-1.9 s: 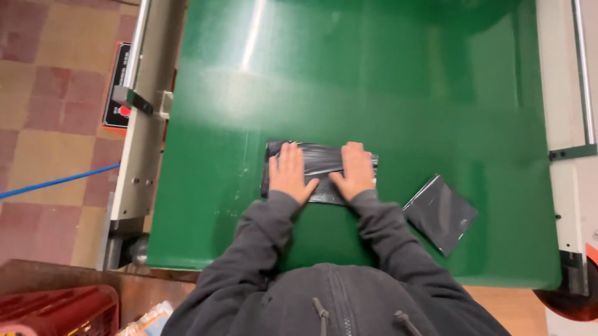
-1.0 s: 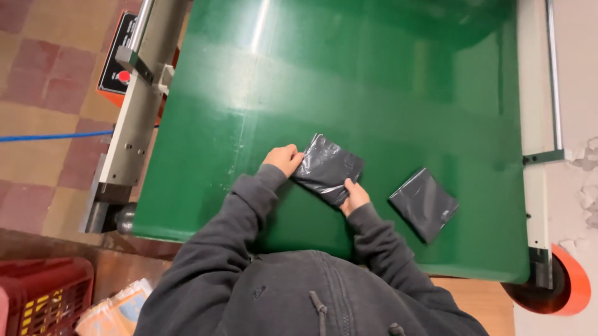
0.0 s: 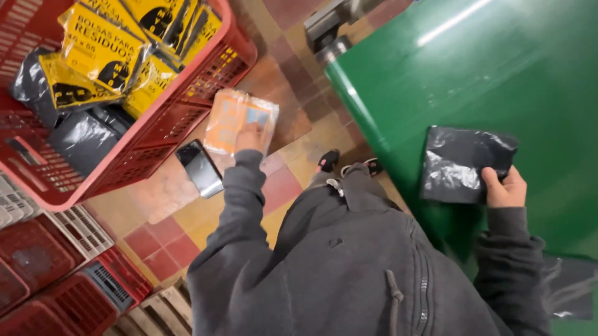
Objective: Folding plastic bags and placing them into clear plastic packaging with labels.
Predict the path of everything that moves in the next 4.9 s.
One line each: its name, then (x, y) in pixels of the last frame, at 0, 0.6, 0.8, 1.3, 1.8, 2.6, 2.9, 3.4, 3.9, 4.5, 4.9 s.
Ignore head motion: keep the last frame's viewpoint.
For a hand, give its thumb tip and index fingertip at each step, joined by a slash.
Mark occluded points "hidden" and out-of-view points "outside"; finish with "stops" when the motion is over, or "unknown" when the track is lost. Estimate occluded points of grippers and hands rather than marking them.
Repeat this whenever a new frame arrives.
folded black plastic bag: (464, 166) (461, 161) (463, 157) (441, 199) (466, 203) (434, 182) (444, 180) (431, 197) (432, 190) (435, 167) (435, 167)
folded black plastic bag: (568, 287) (568, 287) (568, 287) (568, 287) (568, 287) (568, 287) (568, 287) (568, 287) (568, 287) (568, 287) (528, 307)
clear labeled packaging sleeve: (241, 123) (241, 120) (241, 119) (390, 94) (489, 133) (492, 132) (478, 138) (465, 166) (432, 184) (435, 163) (435, 163)
clear labeled packaging sleeve: hidden hidden hidden hidden (228, 124) (228, 124) (228, 124) (228, 124) (228, 124) (234, 125) (242, 98)
left hand: (268, 136)/(261, 134) (260, 130)/(252, 130) (253, 126)/(251, 128) (388, 121)/(390, 119) (465, 164)/(465, 155) (480, 162)/(482, 159) (485, 175)/(481, 171) (417, 172)/(407, 172) (408, 201)/(401, 198) (252, 142)/(244, 140) (248, 107)/(249, 109)
right hand: (487, 172)/(490, 164) (484, 168)/(485, 161) (485, 164)/(486, 156) (472, 205)/(476, 203) (488, 219)/(489, 219) (463, 170)/(463, 172) (470, 174)/(486, 173) (467, 209)/(469, 214) (474, 236)/(476, 236) (467, 208)/(473, 205) (540, 289)/(545, 298)

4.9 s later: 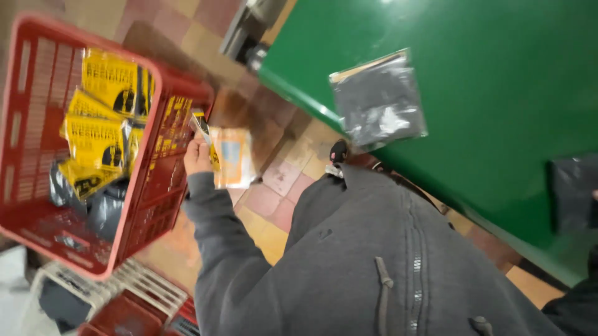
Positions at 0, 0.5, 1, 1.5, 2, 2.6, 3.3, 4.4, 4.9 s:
folded black plastic bag: (575, 193) (516, 179) (467, 187) (466, 179) (427, 177) (465, 158) (460, 171) (452, 157) (443, 161)
clear labeled packaging sleeve: (205, 138) (427, 111) (433, 111) (435, 104) (442, 99) (443, 103) (454, 110) (443, 116) (430, 132)
left hand: (207, 144)/(210, 145) (435, 154)/(438, 131) (452, 145)/(454, 138) (461, 148)/(480, 126) (475, 143)/(477, 139) (442, 146)/(441, 123) (491, 130)/(494, 126) (417, 125)/(409, 112) (405, 137)/(399, 135)
right hand: (571, 170)/(584, 176) (517, 188)/(528, 186) (465, 197)/(474, 188) (463, 182)/(469, 171) (440, 165)/(449, 147) (488, 159)/(477, 152) (449, 158)/(455, 157) (484, 143)/(484, 150) (476, 164)/(477, 168)

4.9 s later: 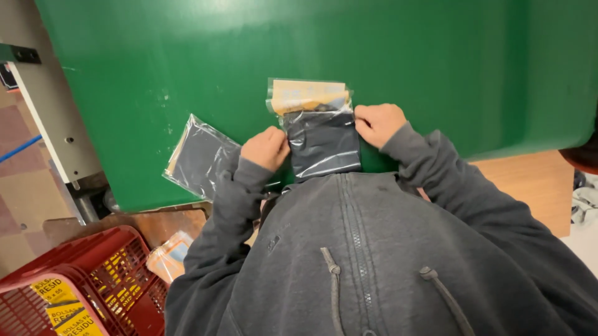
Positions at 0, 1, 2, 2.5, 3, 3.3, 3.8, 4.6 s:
folded black plastic bag: (203, 160) (203, 160) (203, 160) (183, 201) outside hidden hidden hidden
folded black plastic bag: (322, 144) (322, 147) (303, 169) (285, 161) (238, 163) (244, 189) (312, 178) (313, 208)
clear labeled packaging sleeve: (201, 159) (201, 159) (201, 159) (184, 200) outside hidden hidden hidden
clear labeled packaging sleeve: (313, 116) (313, 121) (296, 149) (282, 136) (226, 140) (238, 170) (305, 164) (311, 203)
left hand: (287, 140)/(279, 143) (292, 149)/(285, 150) (273, 208)/(275, 209) (151, 234)/(137, 226) outside (205, 210)/(214, 198) (275, 190)/(272, 179) (271, 222)/(278, 219)
right hand: (357, 122)/(362, 123) (347, 117)/(349, 114) (346, 173)/(348, 177) (318, 163)/(321, 166) (267, 158)/(267, 161) (262, 167)/(264, 172) (336, 150)/(336, 154) (361, 201)/(361, 202)

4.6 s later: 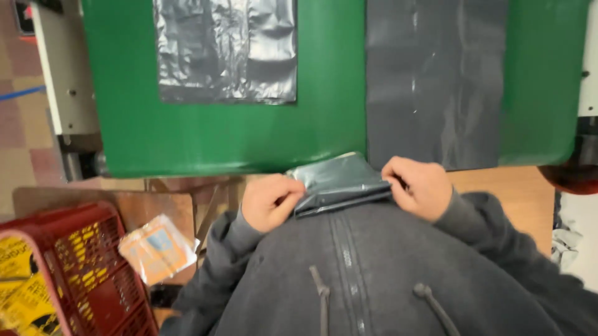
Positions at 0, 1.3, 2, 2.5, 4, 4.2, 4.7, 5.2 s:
folded black plastic bag: (340, 185) (315, 65) (333, 120) (316, 127) outside outside hidden hidden
clear labeled packaging sleeve: (338, 179) (315, 65) (333, 114) (317, 121) outside outside hidden hidden
glossy black plastic bag: (227, 47) (227, 47) (227, 47) (227, 47) (227, 47) outside outside outside
left hand: (299, 194)/(305, 192) (282, 79)/(279, 68) (285, 139)/(283, 141) (284, 159)/(283, 159) (134, 207)/(123, 199) (280, 123)/(264, 78) (289, 98)/(271, 62) (247, 91)/(246, 76)
right hand: (387, 182)/(387, 183) (358, 36)/(354, 39) (295, 126)/(287, 101) (307, 176)/(320, 147) (351, 90)/(368, 79) (356, 57)/(364, 69) (310, 34)/(330, 43) (324, 65)/(342, 51)

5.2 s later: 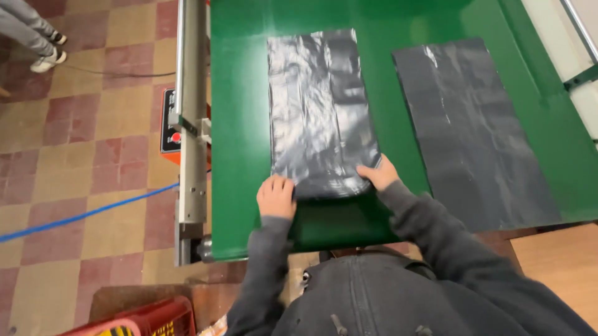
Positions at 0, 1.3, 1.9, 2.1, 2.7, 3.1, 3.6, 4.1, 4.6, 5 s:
glossy black plastic bag: (320, 116) (313, 153) (332, 154) (326, 154) (353, 181) (294, 191) stops
matte black plastic bag: (472, 135) (472, 135) (472, 135) (472, 135) (472, 135) (472, 135) (464, 155) (412, 126) (436, 114) (431, 115)
left hand: (293, 196)/(292, 186) (248, 147)/(287, 140) (324, 168)/(314, 147) (313, 205)/(298, 173) (326, 179)/(323, 181) (412, 247)/(414, 208) (427, 244)/(420, 241) (369, 119)/(360, 122) (394, 104)/(399, 104) (374, 122)/(357, 117)
right hand: (349, 170)/(362, 159) (344, 130)/(339, 122) (306, 163)/(308, 138) (348, 139)/(364, 108) (368, 187)/(366, 186) (471, 271)/(480, 229) (496, 249)/(490, 236) (434, 79)/(434, 71) (455, 64)/(456, 58) (469, 133)/(469, 120)

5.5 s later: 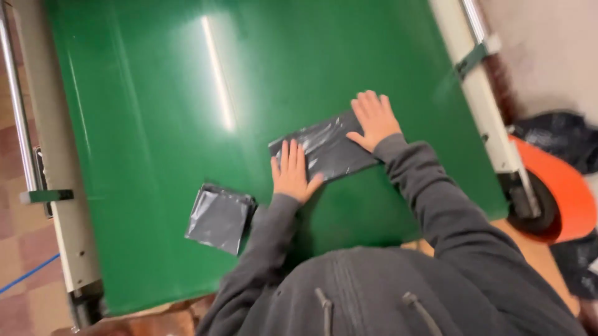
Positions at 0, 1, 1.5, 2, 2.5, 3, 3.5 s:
matte black plastic bag: (329, 149) (358, 186) (361, 183) (379, 174) (397, 166) (383, 243) (378, 245)
clear labeled packaging sleeve: hidden outside outside outside outside (306, 219) (303, 224)
left hand: (323, 177)/(300, 148) (323, 180)/(318, 184) outside outside outside (333, 229)/(331, 227) (331, 235)/(326, 233)
right hand: (346, 135)/(354, 99) (377, 187)/(391, 163) (357, 195)/(353, 188) unknown

